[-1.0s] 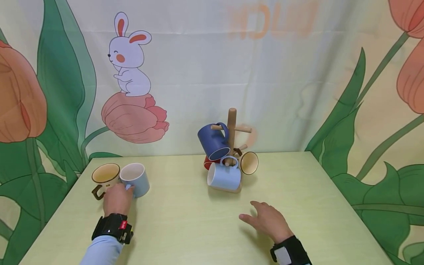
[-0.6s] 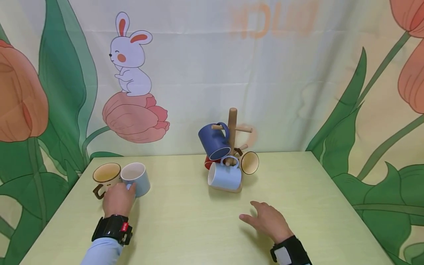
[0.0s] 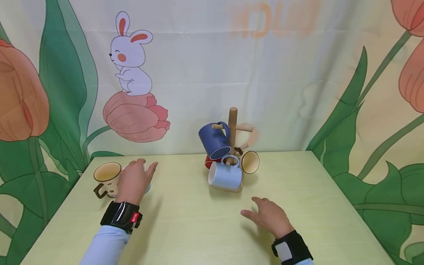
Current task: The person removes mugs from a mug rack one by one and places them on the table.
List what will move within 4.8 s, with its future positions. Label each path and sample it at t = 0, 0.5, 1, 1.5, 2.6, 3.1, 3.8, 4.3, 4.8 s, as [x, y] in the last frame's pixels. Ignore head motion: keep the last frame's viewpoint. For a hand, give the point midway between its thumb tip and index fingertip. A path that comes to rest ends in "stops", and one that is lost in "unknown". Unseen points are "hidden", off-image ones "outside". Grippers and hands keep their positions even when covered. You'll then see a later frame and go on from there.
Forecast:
dark blue mug: [215, 141] [215, 141] [215, 141] [215, 141] [219, 143] [220, 146] [221, 148] [223, 149] [225, 150]
red mug: [209, 162] [209, 162] [209, 162] [209, 162] [210, 162] [209, 165] [209, 167] [211, 169] [214, 170]
cream patterned mug with brown handle: [249, 161] [249, 161] [249, 161] [249, 161] [249, 161] [247, 157] [246, 156] [245, 154] [243, 153]
left hand: [152, 160] [180, 149] [201, 134] [211, 130] [212, 129] [213, 131] [213, 133] [215, 135] [218, 136]
right hand: [239, 198] [242, 180] [243, 138] [239, 133] [239, 132] [238, 130] [238, 129] stops

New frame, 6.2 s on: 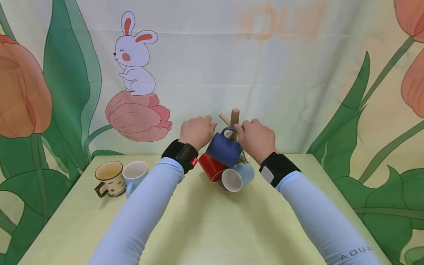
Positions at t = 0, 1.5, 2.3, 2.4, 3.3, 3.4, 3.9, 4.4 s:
dark blue mug: [224, 149] [223, 149] [229, 151] [230, 151] [235, 150] [236, 150] [241, 149] [242, 148]
red mug: [213, 167] [213, 168] [214, 171] [215, 172] [221, 175] [222, 176] [226, 176] [228, 177]
light blue mug: [238, 177] [237, 178] [242, 176] [243, 175] [248, 171] [249, 170] [250, 168] [251, 165]
right hand: [233, 132] [227, 140] [231, 139] [232, 139] [235, 135] [236, 135] [237, 132] [238, 131]

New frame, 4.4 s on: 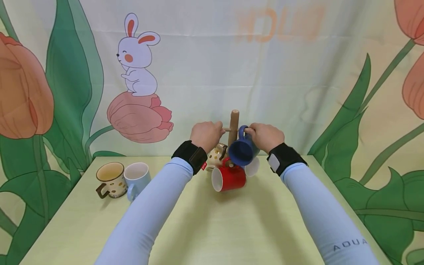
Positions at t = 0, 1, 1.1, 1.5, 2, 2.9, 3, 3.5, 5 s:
left hand: [215, 132] [217, 134] [217, 134] [217, 134] [213, 136] [197, 151] [197, 156] [197, 170] [192, 173]
right hand: [239, 132] [240, 129] [240, 129] [240, 129] [241, 127] [255, 138] [253, 142] [243, 148] [234, 148]

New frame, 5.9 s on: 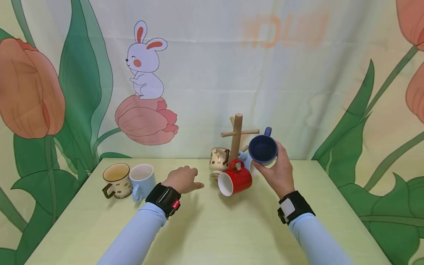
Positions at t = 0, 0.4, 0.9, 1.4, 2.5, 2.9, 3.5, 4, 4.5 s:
dark blue mug: [263, 149] [268, 156] [268, 174] [262, 186] [234, 203] [229, 208] [225, 215] [227, 219] [226, 214]
left hand: [196, 177] [197, 175] [199, 179] [200, 184] [204, 184] [208, 188] [211, 199] [208, 205] [206, 207]
right hand: [252, 150] [256, 154] [257, 166] [251, 176] [227, 191] [223, 194] [219, 201] [220, 201] [225, 195]

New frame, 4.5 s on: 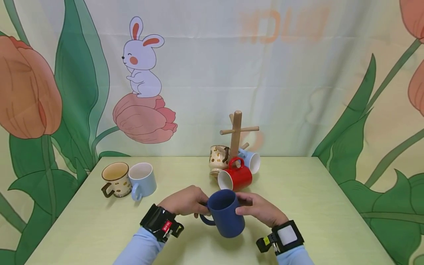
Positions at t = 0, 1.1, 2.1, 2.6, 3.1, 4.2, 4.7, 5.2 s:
dark blue mug: [226, 213] [205, 190] [181, 175] [173, 175] [169, 177] stops
left hand: [205, 206] [191, 191] [174, 177] [168, 177] [164, 178] [163, 179] [167, 175] [178, 165]
right hand: [224, 194] [238, 189] [240, 190] [243, 191] [245, 195] unknown

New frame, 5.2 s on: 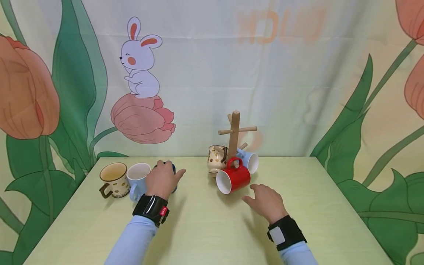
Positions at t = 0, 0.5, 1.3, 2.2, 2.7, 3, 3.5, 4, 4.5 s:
light blue mug: [249, 161] [249, 161] [249, 161] [248, 156] [242, 152] stops
left hand: [177, 166] [195, 157] [213, 146] [213, 149] [212, 152] [211, 153] [206, 155] [200, 163] [197, 177]
right hand: [239, 186] [233, 176] [227, 164] [231, 167] [234, 165] [234, 164] [234, 162] [244, 167] [236, 174]

